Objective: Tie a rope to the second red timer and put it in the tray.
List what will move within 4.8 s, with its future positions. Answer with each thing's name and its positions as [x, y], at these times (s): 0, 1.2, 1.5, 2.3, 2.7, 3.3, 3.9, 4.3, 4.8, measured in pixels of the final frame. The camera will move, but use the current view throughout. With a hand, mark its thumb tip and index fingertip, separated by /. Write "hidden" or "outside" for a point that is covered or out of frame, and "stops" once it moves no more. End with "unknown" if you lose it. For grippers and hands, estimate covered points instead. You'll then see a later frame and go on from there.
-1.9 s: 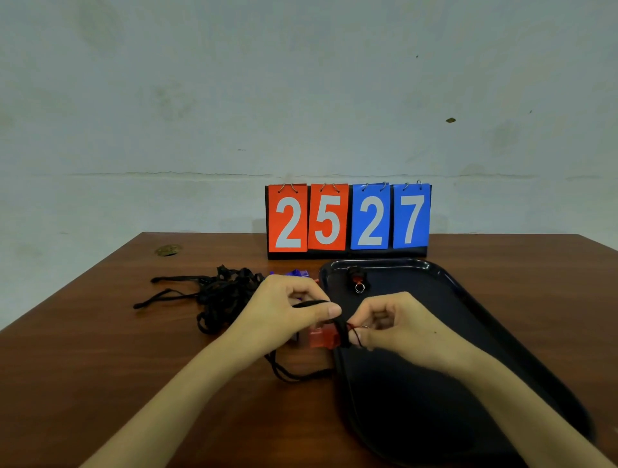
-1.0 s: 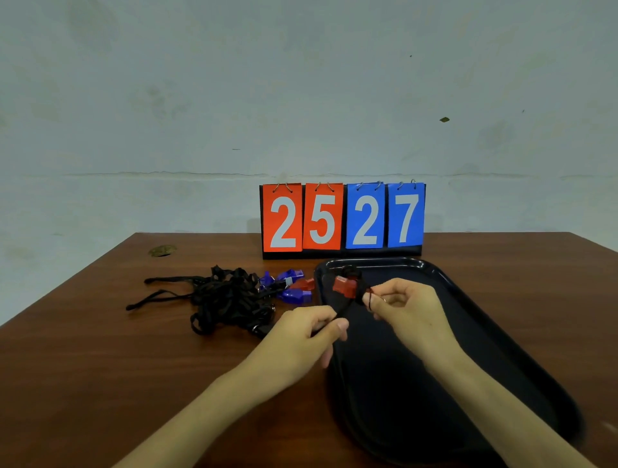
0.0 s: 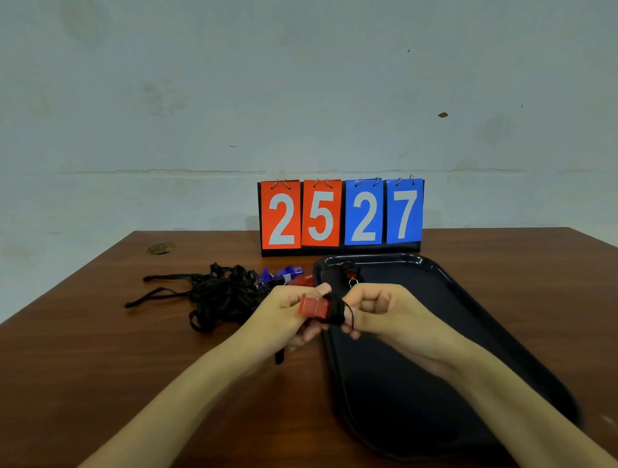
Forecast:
red whistle with black cord: [323, 309] [317, 331] [321, 312] [323, 300] [322, 308] [321, 311] [326, 302] [325, 304] [343, 290]
left hand: [331, 284]/[328, 325] [325, 296]/[330, 301] [326, 293]/[333, 299] [313, 313]/[328, 304] [308, 321]/[318, 316] [320, 320]/[336, 320] [321, 317]/[329, 302] [326, 317]/[331, 305] [325, 310]/[330, 284]
right hand: [337, 319]/[335, 319] [333, 329]/[332, 329] [337, 318]/[334, 319] [339, 315]/[334, 314] [336, 325]/[332, 325] [336, 324]/[330, 325] [342, 316]/[336, 317] [343, 317]/[338, 319] [367, 299]/[360, 300]

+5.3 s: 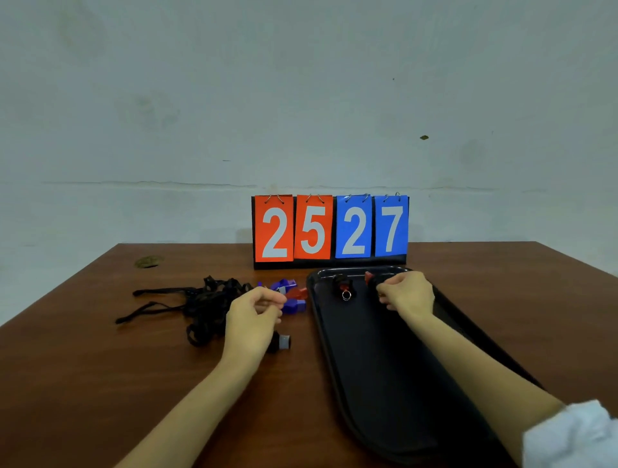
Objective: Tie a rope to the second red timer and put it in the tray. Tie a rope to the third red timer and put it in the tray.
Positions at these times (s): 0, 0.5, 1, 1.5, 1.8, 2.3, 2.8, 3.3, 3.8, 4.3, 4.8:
red whistle with black cord: [296, 293] [296, 293] [296, 293] [287, 292] [291, 275] [364, 275] [368, 268] [339, 263] [358, 270] [305, 331] [332, 281]
left hand: [274, 303]/[285, 296] [254, 295]/[268, 291] [265, 301]/[275, 296] [265, 301]/[273, 291] [284, 289]/[276, 266] [244, 280]/[240, 262] [235, 283]/[236, 252] [338, 301]/[339, 295] [318, 315]/[321, 317] [316, 296]/[321, 297] [321, 299]/[335, 319]
right hand: [380, 286]/[380, 290] [368, 277]/[382, 270] [295, 290]/[287, 282] [288, 291]/[292, 285] [282, 264]/[279, 258] [358, 250]/[349, 273] [357, 271]/[360, 255] [337, 271]/[330, 263] [357, 282]/[354, 273] [320, 338]/[316, 331] [338, 295]/[342, 289]

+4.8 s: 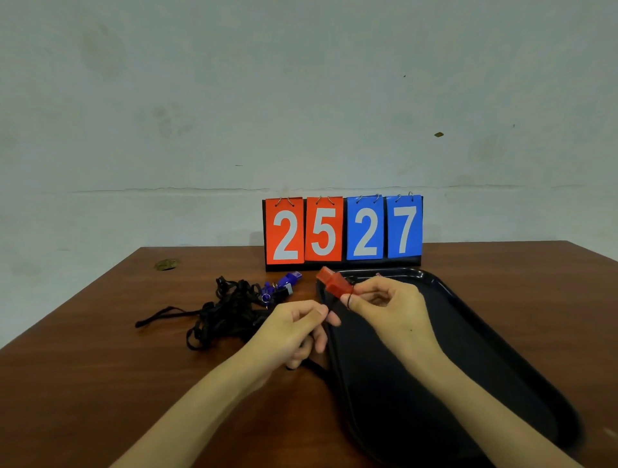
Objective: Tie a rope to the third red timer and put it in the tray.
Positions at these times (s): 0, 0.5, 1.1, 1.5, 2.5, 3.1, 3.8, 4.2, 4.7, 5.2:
red whistle with black cord: [336, 284] [340, 328] [318, 294] [349, 285] [346, 267] [344, 301] [323, 313] [346, 281] [333, 324] [315, 318]
left hand: [325, 302]/[339, 322] [338, 321]/[339, 322] [324, 294]/[331, 320] [339, 315]/[338, 322] [324, 307]/[337, 295] [335, 312]/[337, 309] [315, 303]/[327, 302] [331, 319]/[337, 304] [334, 316]/[334, 309] [314, 308]/[321, 306]
right hand: [343, 297]/[346, 292] [335, 329]/[330, 321] [332, 310]/[333, 303] [359, 295]/[361, 290] [353, 289]/[354, 280] [356, 305]/[355, 300] [336, 330]/[336, 323] [354, 297]/[354, 293] [337, 328]/[335, 322] [329, 327]/[328, 322]

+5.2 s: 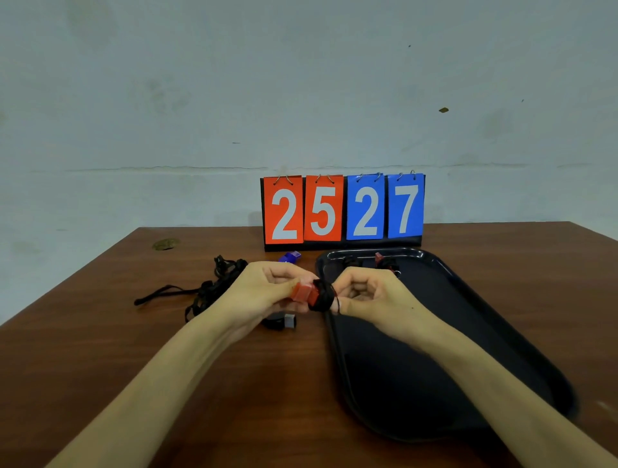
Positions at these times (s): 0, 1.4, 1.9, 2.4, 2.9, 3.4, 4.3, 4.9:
red whistle with black cord: [314, 294] [315, 293] [313, 302] [311, 297] [308, 312] [317, 291] [328, 270] [319, 289]
left hand: [313, 285]/[319, 283] [307, 306]/[322, 299] [303, 300]/[316, 295] [301, 307]/[307, 303] [308, 324]/[319, 316] [316, 304]/[325, 297] [317, 288]/[332, 286] [308, 288]/[315, 289]
right hand: [327, 303]/[326, 298] [327, 308]/[326, 306] [327, 309]/[325, 305] [321, 311]/[320, 308] [320, 320]/[320, 319] [329, 302]/[327, 299] [328, 292]/[325, 292] [333, 302]/[334, 302]

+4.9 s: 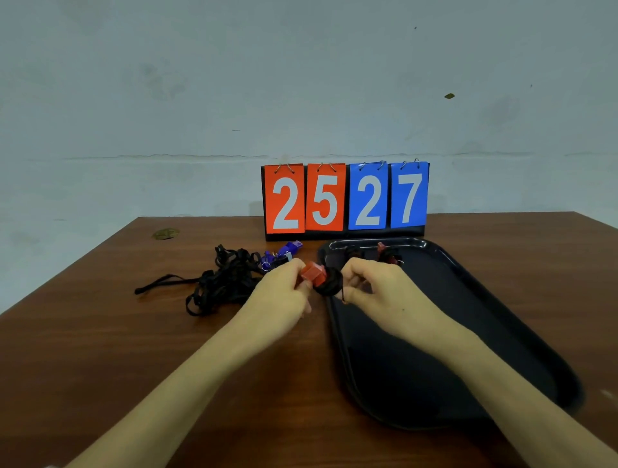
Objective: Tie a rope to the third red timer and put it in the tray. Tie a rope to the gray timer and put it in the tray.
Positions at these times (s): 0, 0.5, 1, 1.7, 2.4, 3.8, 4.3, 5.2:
red whistle with black cord: [322, 278] [424, 251] stops
gray-tipped black whistle with cord: hidden hidden [286, 309] [284, 310] [357, 229] [329, 245] [401, 224] [313, 297]
left hand: [311, 277]/[317, 278] [294, 277]/[308, 278] [279, 268]/[294, 269] [277, 307]/[293, 283] [272, 245]/[275, 255] [324, 273]/[327, 254] [334, 284]/[343, 302] [316, 270]/[324, 284]
right hand: [336, 291]/[337, 291] [432, 262]/[434, 266] [434, 242]/[441, 261] [280, 315]/[283, 296] [360, 221]/[342, 223] [321, 266]/[314, 245] [389, 222]/[379, 227] [331, 297]/[329, 294]

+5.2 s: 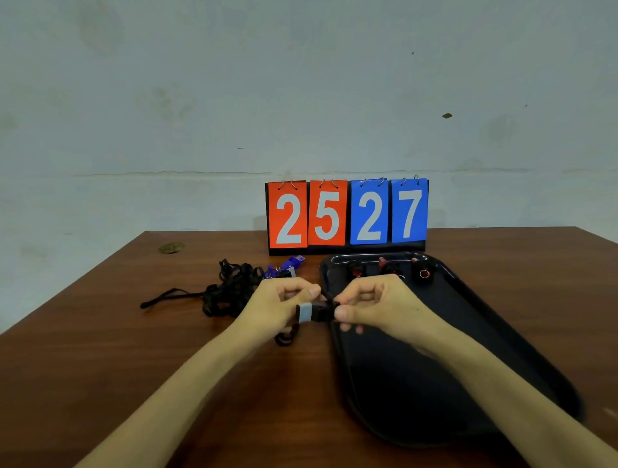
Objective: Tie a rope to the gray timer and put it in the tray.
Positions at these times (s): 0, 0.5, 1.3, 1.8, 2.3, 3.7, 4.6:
gray-tipped black whistle with cord: [315, 313] [343, 268] [325, 307] [357, 258] [330, 315] [331, 318] [340, 272]
left hand: [319, 286]/[326, 300] [347, 302]/[353, 326] [327, 281]/[324, 313] [337, 296]/[346, 311] [335, 293]/[336, 310] [333, 295]/[324, 314] [328, 294]/[339, 304]
right hand: [333, 313]/[331, 309] [354, 275]/[361, 269] [343, 308]/[345, 302] [370, 266]/[374, 262] [345, 312]/[345, 306] [339, 316]/[343, 311] [352, 283]/[349, 283]

